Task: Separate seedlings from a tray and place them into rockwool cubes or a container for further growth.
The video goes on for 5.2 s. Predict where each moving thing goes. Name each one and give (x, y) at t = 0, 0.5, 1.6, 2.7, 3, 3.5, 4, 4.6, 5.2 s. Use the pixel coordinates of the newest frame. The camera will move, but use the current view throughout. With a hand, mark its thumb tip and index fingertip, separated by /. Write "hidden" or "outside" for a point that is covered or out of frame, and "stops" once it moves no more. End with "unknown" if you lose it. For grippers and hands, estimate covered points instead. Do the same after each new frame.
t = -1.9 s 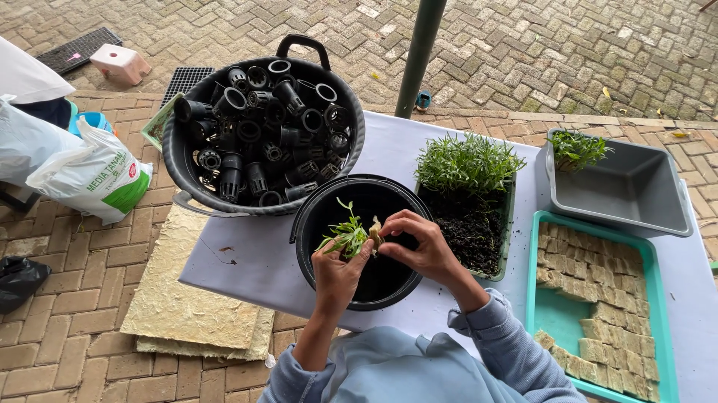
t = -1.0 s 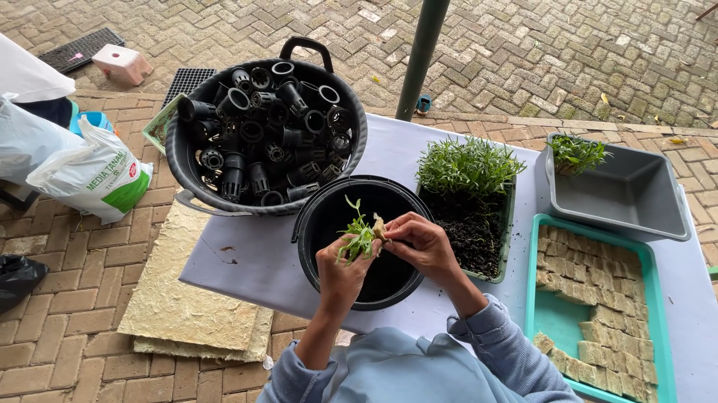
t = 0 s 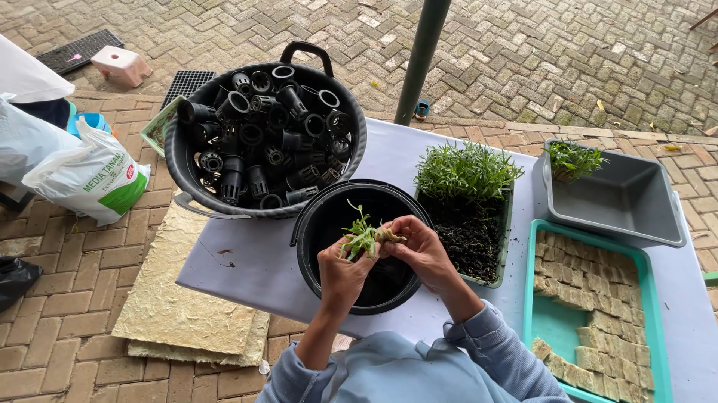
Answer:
seedling bunch with rockwool cube: (369, 237) (361, 230) (379, 233) (424, 225) (421, 223) (431, 235) (473, 247) (627, 166) (563, 171)
left hand: (378, 244)/(376, 240) (376, 238)/(377, 238) (394, 243)/(390, 243) (405, 253)/(407, 240) (410, 251)/(412, 238) (412, 254)/(410, 240) (444, 267)/(448, 254) (467, 275)/(468, 261) (463, 277)/(463, 272)
right hand: (388, 244)/(389, 231) (390, 252)/(393, 240) (395, 258)/(403, 242) (420, 240)/(417, 235) (417, 240)/(415, 235) (416, 264)/(416, 249) (457, 270)/(454, 253) (607, 170)/(611, 165) (551, 185)/(556, 184)

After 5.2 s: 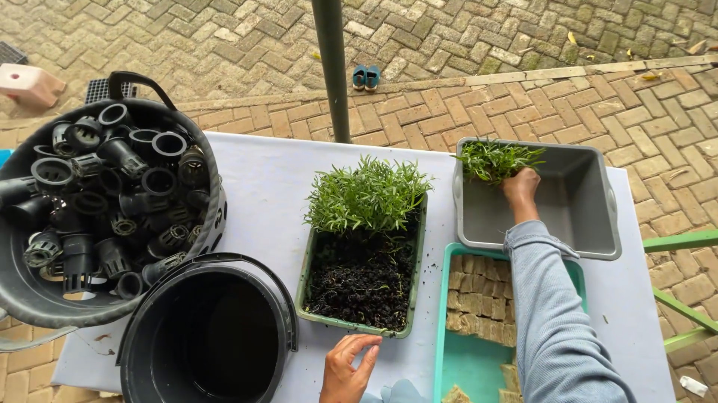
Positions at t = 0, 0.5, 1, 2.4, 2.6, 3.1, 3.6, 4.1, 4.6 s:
seedling bunch with rockwool cube: (514, 163) (508, 164) (510, 169) (453, 226) stops
tan rockwool cube: (455, 396) (455, 396) (455, 396) (447, 385) (453, 380) (451, 389) (459, 366) hidden hidden
left hand: (375, 348)/(377, 340) (379, 350)/(382, 342) (373, 353)/(377, 346) outside outside outside outside/(341, 399) (309, 387)/(315, 377) (312, 369)/(315, 355)
right hand: (505, 177)/(512, 175) (504, 181)/(506, 174) (504, 184)/(508, 176) (440, 387)/(450, 351) (447, 378)/(450, 356) (450, 381)/(456, 368) (460, 354)/(466, 345) (391, 265)/(394, 261) (375, 243)/(375, 238)

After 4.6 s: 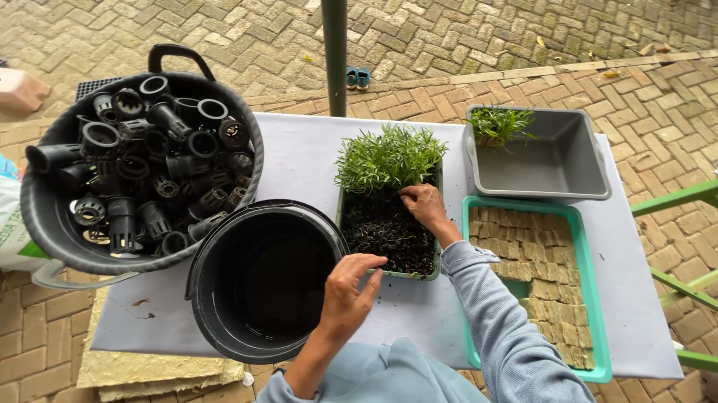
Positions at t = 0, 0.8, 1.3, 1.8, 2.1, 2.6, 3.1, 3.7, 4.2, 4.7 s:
bare-root seedling bunch: hidden hidden (400, 183) (412, 201) (393, 216) (376, 268) (361, 277) (361, 260) (371, 255) (378, 247)
left hand: (381, 270)/(383, 258) (385, 277)/(388, 271) (388, 279)/(390, 276) (392, 283)/(395, 279) (386, 272)/(385, 253) (386, 268)/(385, 261) (386, 270)/(383, 255) (385, 271)/(376, 245) (380, 266)/(382, 257) (383, 266)/(386, 260)
right hand: (403, 196)/(401, 192) (391, 188)/(395, 180) (393, 189)/(397, 185) (404, 221)/(404, 219) (401, 234)/(397, 229) (397, 242)/(393, 236) (397, 186)/(403, 184) (395, 185)/(399, 181) (410, 210)/(404, 207) (391, 270)/(381, 244)

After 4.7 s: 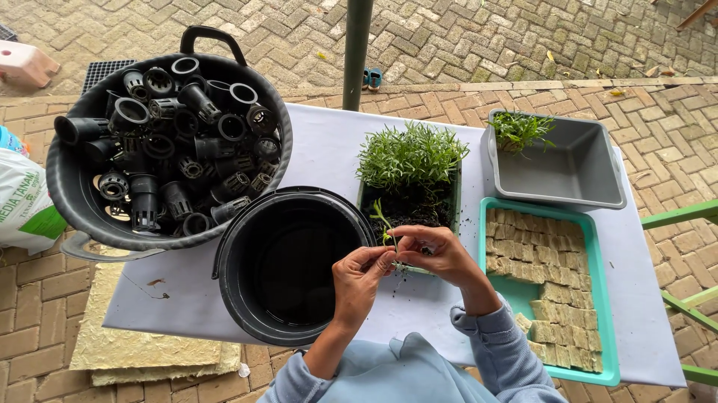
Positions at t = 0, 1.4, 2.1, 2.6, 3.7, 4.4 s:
right hand: (400, 259)/(392, 233) (400, 182)/(399, 178) (421, 211)/(414, 209) (400, 263)/(393, 240) (409, 187)/(410, 183) (407, 179)/(414, 178)

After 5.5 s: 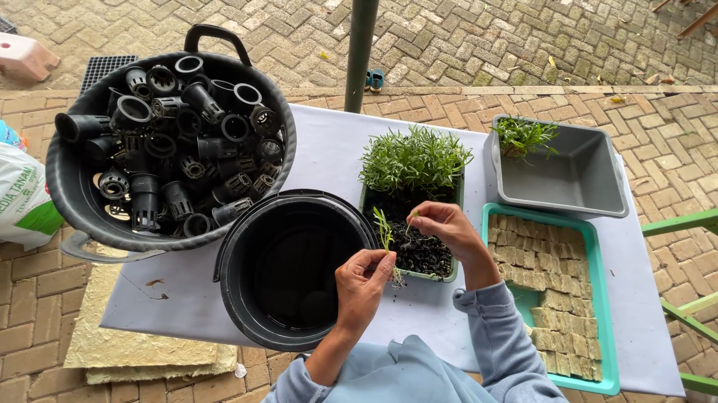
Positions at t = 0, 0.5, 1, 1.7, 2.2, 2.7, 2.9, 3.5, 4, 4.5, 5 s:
bare-root seedling bunch: (387, 241) (390, 243) (375, 241) (375, 240) (374, 240) (371, 239) (370, 239) (367, 236) (372, 240) (373, 242) (380, 242)
right hand: (416, 219)/(411, 218) (404, 256)/(400, 252) (399, 257)/(395, 253) (394, 256)/(393, 248) (402, 255)/(392, 241) (398, 194)/(399, 186) (399, 189)/(402, 184) (405, 199)/(402, 199) (412, 254)/(407, 248) (404, 261)/(403, 257) (397, 265)/(397, 262)

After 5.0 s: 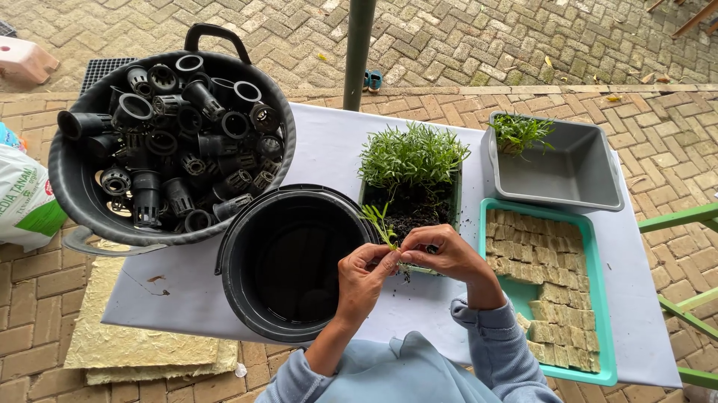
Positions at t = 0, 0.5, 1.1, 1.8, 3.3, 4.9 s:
bare-root seedling bunch: (386, 234) (361, 224) (358, 218) (368, 219) (394, 226) (393, 228)
left hand: (399, 254)/(399, 252) (375, 237)/(378, 237) (371, 230)/(374, 230) (378, 234)/(381, 231) (400, 240)/(401, 241) (397, 241)/(400, 239)
right hand: (403, 257)/(402, 254) (384, 282)/(381, 278) (355, 301)/(357, 294) (385, 261)/(385, 249) (419, 237)/(414, 216) (407, 260)/(401, 229)

